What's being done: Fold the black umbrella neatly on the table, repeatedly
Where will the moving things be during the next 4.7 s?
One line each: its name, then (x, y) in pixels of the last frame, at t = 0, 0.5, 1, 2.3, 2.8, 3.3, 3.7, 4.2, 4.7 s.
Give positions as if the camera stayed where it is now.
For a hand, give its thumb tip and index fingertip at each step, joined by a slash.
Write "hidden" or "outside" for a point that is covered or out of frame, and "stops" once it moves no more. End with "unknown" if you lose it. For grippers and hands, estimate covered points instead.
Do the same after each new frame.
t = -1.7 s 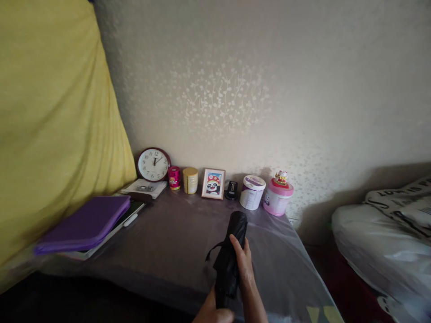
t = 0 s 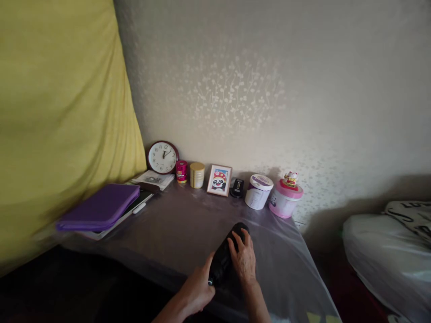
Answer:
left hand: (210, 286)/(216, 252) (218, 275)/(210, 250) (219, 268)/(223, 247) (215, 275)/(219, 250) (210, 285)/(218, 255) (210, 286)/(218, 256) (203, 288)/(218, 257) (200, 285)/(216, 256) (202, 283)/(215, 255)
right hand: (231, 240)/(233, 232) (227, 236)/(225, 238) (231, 245)/(230, 250) (241, 238)/(241, 242) (226, 241)/(224, 237) (222, 243)/(218, 240) (223, 245)/(221, 241) (243, 250)/(240, 248) (262, 260)/(259, 257)

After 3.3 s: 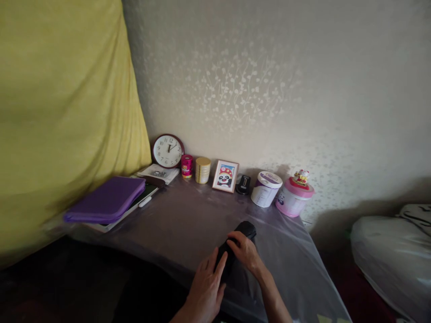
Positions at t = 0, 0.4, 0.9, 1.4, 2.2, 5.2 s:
black folding umbrella: (231, 250) (231, 250) (234, 249) (234, 249) (223, 242) (229, 243)
left hand: (218, 284)/(226, 254) (211, 284)/(226, 254) (207, 281)/(224, 254) (209, 280)/(222, 252) (196, 264)/(207, 236) (209, 264)/(215, 244)
right hand: (230, 240)/(226, 237) (231, 242)/(228, 239) (252, 249)/(248, 246) (271, 259)/(267, 256) (269, 261)/(265, 257) (267, 280)/(269, 285)

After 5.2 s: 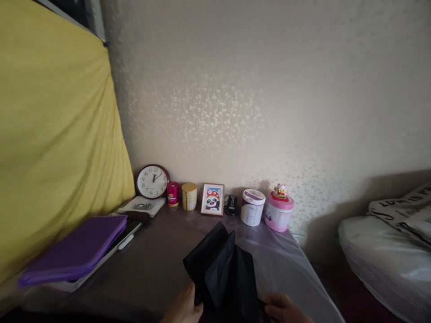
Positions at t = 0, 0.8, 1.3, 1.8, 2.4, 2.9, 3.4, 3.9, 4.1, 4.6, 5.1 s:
black folding umbrella: (221, 274) (232, 284) (230, 285) (232, 292) (231, 286) (229, 292) (230, 290) (230, 289) (230, 288) (229, 283) (233, 285)
left hand: (200, 305)/(206, 278) outside/(212, 290) outside/(215, 314) outside/(213, 318) outside/(205, 290) outside/(212, 289) outside/(211, 290) outside/(212, 290) outside/(215, 290) outside/(212, 290) outside/(211, 286)
right hand: (265, 310)/(268, 316) (275, 284)/(273, 284) (232, 253)/(222, 244) (228, 250)/(222, 252) (220, 248)/(216, 252) (220, 256)/(216, 247) (239, 282)/(233, 284) (218, 271)/(213, 263) (219, 256)/(216, 255) (231, 237)/(232, 241) (261, 273)/(266, 267)

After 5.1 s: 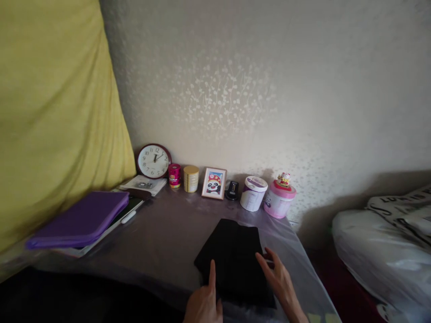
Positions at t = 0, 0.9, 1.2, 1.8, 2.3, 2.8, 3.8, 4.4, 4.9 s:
left hand: (217, 303)/(211, 261) (217, 304)/(210, 265) (214, 303)/(211, 271) (219, 293)/(224, 269) (213, 284)/(224, 264) (212, 294)/(217, 263) (212, 295)/(218, 262) (213, 294)/(218, 263) (212, 292)/(215, 266)
right hand: (260, 253)/(263, 249) (218, 239)/(214, 240) (210, 247)/(209, 243) (207, 256)/(201, 259) (213, 246)/(207, 248) (221, 224)/(221, 229) (253, 264)/(254, 259) (228, 230)/(228, 225) (217, 232)/(217, 228)

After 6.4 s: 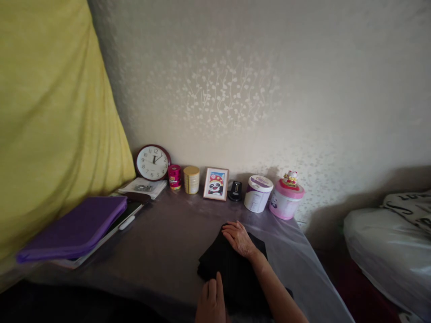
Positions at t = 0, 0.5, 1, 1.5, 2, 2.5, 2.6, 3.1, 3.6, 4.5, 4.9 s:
left hand: (217, 314)/(218, 274) (221, 311)/(216, 275) (220, 311)/(216, 275) (219, 310)/(217, 274) (216, 312)/(224, 268) (217, 311)/(220, 266) (217, 309)/(220, 266) (218, 303)/(217, 270) (213, 300)/(216, 271) (219, 287)/(229, 267) (214, 289)/(227, 266)
right hand: (226, 234)/(220, 233) (231, 222)/(228, 219) (250, 236)/(247, 231) (270, 263)/(266, 263) (267, 257)/(262, 257) (262, 250)/(260, 249) (260, 245)/(256, 242) (225, 225)/(226, 225) (215, 232)/(217, 229) (225, 240)/(219, 237) (230, 222)/(225, 220)

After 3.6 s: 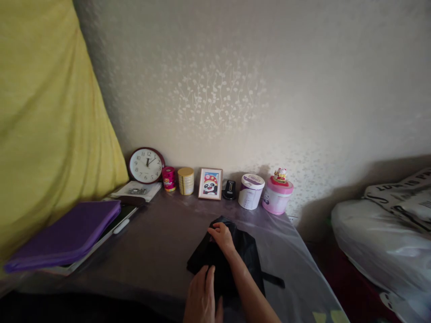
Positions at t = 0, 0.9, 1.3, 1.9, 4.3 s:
black folding umbrella: (224, 259) (223, 259) (222, 259) (222, 259) (236, 266)
left hand: (210, 294)/(212, 267) (215, 282)/(223, 262) (210, 284)/(222, 261) (198, 286)/(210, 254) (210, 294)/(209, 257)
right hand: (210, 229)/(212, 226) (219, 237)/(214, 234) (225, 219)/(220, 218) (233, 229)/(229, 223) (264, 272)/(256, 267)

